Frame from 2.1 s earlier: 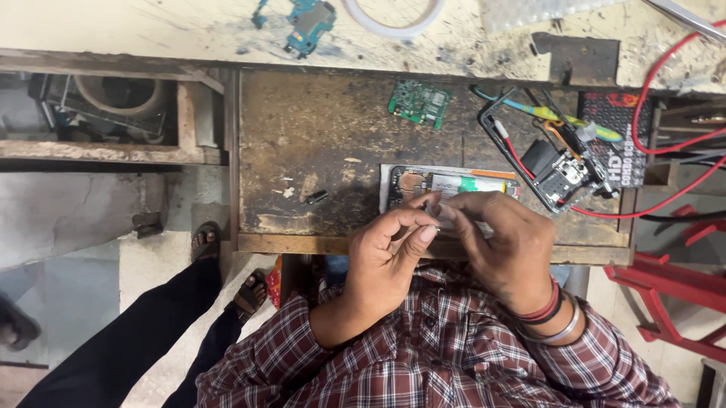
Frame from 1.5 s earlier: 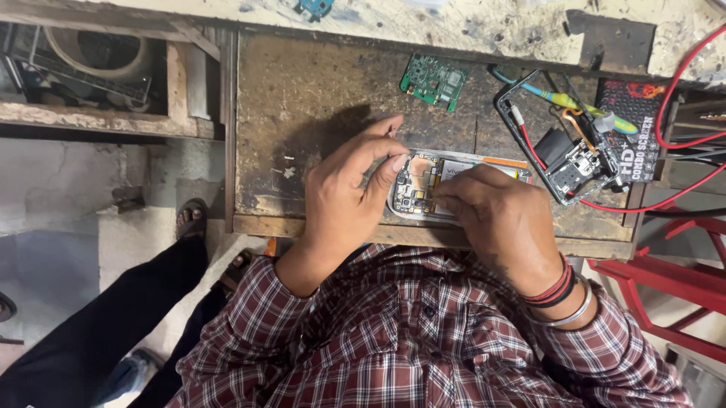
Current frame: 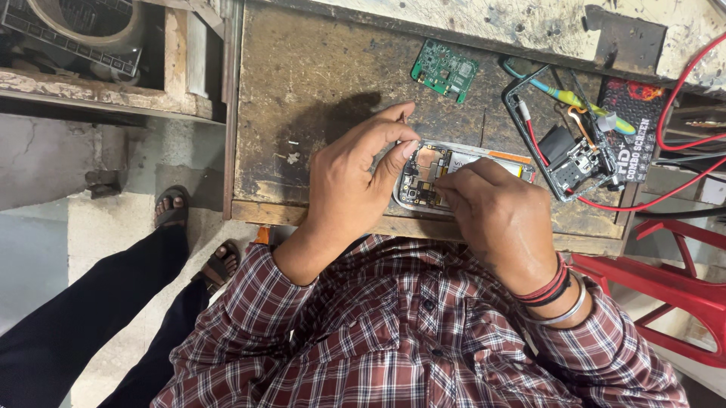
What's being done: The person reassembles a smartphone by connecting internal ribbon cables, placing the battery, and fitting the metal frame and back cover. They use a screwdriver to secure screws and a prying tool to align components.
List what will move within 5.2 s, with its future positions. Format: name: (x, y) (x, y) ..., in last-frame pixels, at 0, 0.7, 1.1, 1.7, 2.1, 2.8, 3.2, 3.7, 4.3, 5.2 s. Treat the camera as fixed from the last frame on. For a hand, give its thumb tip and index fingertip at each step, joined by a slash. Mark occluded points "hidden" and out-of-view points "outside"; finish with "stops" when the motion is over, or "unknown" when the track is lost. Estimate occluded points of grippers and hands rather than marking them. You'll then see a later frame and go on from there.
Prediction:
small metal blade: hidden hidden hidden hidden (453, 146) (692, 68) (673, 25) stops
left hand: (415, 144)/(408, 131) (415, 145)/(408, 133) (414, 146)/(407, 134) (412, 142)/(407, 129) (447, 168)/(451, 155) (434, 146)/(441, 135) (443, 151)/(451, 135) (449, 160)/(455, 146) (442, 168)/(448, 146) (426, 164)/(417, 130)
right hand: (445, 191)/(444, 185) (444, 193)/(442, 184) (456, 208)/(442, 186) (449, 205)/(436, 177) (463, 173)/(469, 149) (649, 57)/(667, 53) (522, 143)/(527, 128) (463, 162)/(476, 153) (462, 172)/(472, 162) (443, 191)/(446, 181)

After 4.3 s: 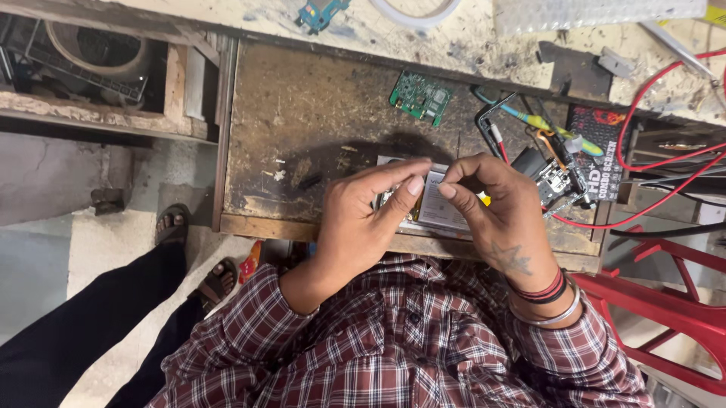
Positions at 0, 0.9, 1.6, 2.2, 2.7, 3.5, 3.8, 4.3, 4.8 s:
opened smartphone: (436, 206) (436, 206) (436, 206) (436, 206) (436, 206) (436, 206) (436, 206) (434, 198) (430, 191)
hollow phone frame: (526, 147) (526, 147) (526, 147) (526, 147) (526, 147) (533, 160) (528, 160) (531, 166) (531, 166)
left hand: (420, 185)/(426, 166) (408, 182)/(400, 152) (405, 186)/(399, 152) (403, 186)/(399, 152) (400, 183)/(398, 151) (391, 184)/(390, 153) (388, 182)/(386, 152) (397, 210)/(397, 164) (383, 213)/(395, 172)
right hand: (440, 191)/(450, 182) (424, 209)/(427, 199) (423, 208)/(428, 197) (436, 212)/(425, 195) (457, 224)/(440, 200) (535, 216)/(581, 181) (531, 215)/(588, 170) (459, 235)/(464, 198) (462, 226)/(460, 189)

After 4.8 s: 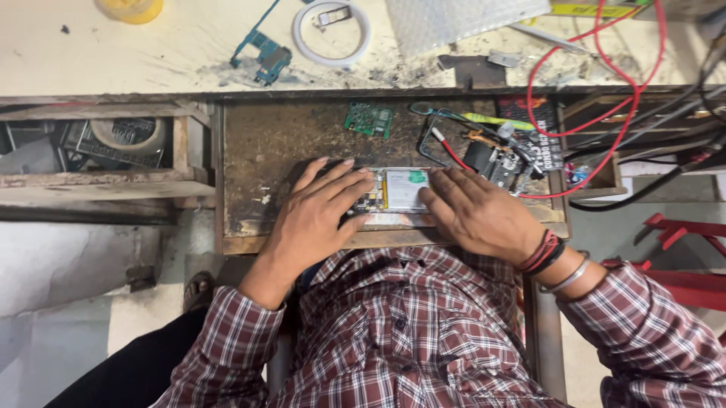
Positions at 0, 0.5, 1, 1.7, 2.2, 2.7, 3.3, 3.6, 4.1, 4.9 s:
opened smartphone: (397, 190) (401, 190) (410, 206) (400, 198) (388, 162) (386, 177) stops
left hand: (366, 221)/(368, 183) (357, 203)/(369, 193) (402, 227)/(399, 201) (385, 213)/(375, 209) (383, 151)/(369, 150) (379, 143)/(373, 143) (382, 144)/(381, 142) (383, 144)/(379, 143) (387, 144)/(383, 141) (392, 147)/(392, 137)
right hand: (438, 220)/(428, 187) (445, 208)/(434, 184) (451, 201)/(444, 189) (431, 209)/(429, 189) (419, 189)/(410, 177) (410, 190)/(399, 185) (408, 189)/(398, 189) (408, 189)/(399, 190) (410, 188)/(402, 188) (415, 187)/(406, 185)

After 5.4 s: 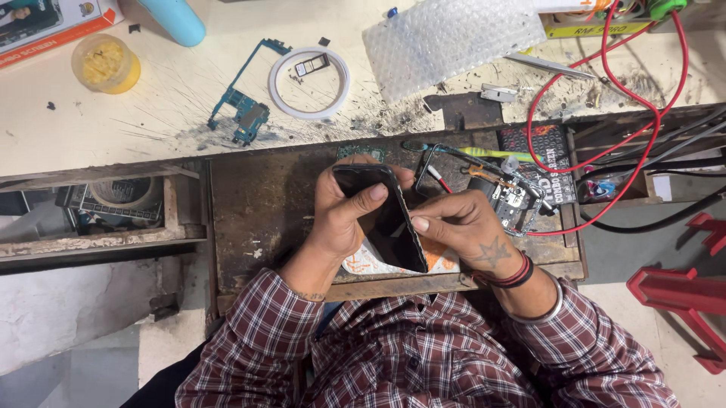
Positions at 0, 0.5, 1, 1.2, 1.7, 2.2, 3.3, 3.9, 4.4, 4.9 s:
opened smartphone: (385, 219) (384, 218) (385, 218) (385, 218) (384, 217) (383, 210) (399, 240) stops
hollow phone frame: (475, 187) (475, 187) (475, 187) (475, 187) (475, 187) (475, 187) (475, 187) (483, 190) (452, 247) (420, 268)
left hand: (384, 189)/(386, 178) (385, 189)/(386, 176) (386, 188)/(387, 175) (386, 187)/(387, 176) (386, 186)/(386, 170) (389, 185)/(386, 172) (370, 286)/(363, 203) (368, 283)/(367, 208) (364, 263)/(358, 204) (406, 289)/(392, 254)
right hand: (418, 224)/(410, 221) (418, 224)/(411, 221) (419, 223)/(412, 221) (419, 223)/(411, 220) (425, 218)/(412, 218) (413, 230)/(412, 210) (429, 275)/(413, 251) (519, 237)/(524, 226) (519, 273)/(513, 258) (504, 278)/(495, 265)

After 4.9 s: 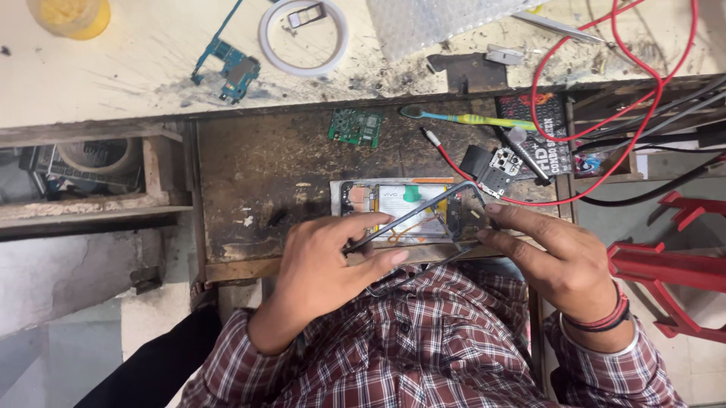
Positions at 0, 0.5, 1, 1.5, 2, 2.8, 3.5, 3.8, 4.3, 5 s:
hollow phone frame: (414, 236) (417, 239) (420, 239) (430, 204) (400, 212) (406, 180) (406, 200) (398, 205) stops
left hand: (401, 256)/(386, 222) (410, 245)/(397, 214) (409, 233)/(397, 231) (401, 214)/(410, 187) (373, 213)/(375, 168) (389, 207)/(403, 173) (342, 249)/(338, 227) (360, 253)/(357, 235) (368, 253)/(361, 240) (369, 254)/(366, 234)
right hand: (497, 245)/(489, 232) (500, 255)/(487, 238) (500, 257)/(488, 240) (451, 255)/(492, 204) (409, 270)/(482, 198) (421, 249)/(479, 184) (453, 254)/(470, 178) (447, 257)/(455, 181) (454, 258)/(459, 185) (453, 255)/(460, 181)

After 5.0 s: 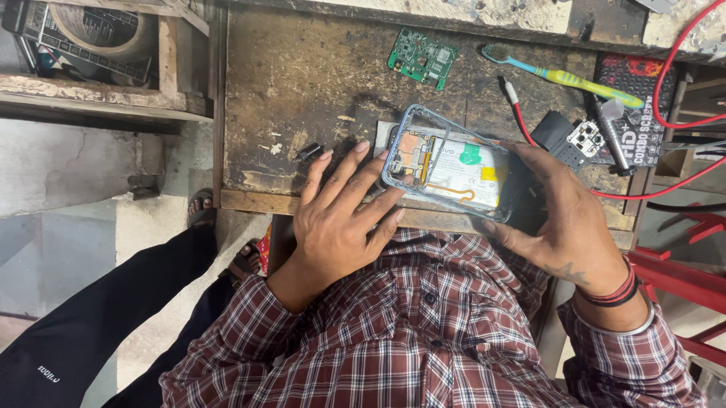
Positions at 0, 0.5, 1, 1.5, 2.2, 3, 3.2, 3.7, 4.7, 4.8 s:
hollow phone frame: (449, 163) (448, 163) (449, 162) (461, 150) (479, 143) stops
right hand: (491, 229)/(524, 148) (492, 229)/(525, 149) (493, 229)/(527, 148) (492, 225)/(537, 144) (458, 235)/(511, 174) (417, 233)/(425, 182) (417, 234)/(425, 183) unknown

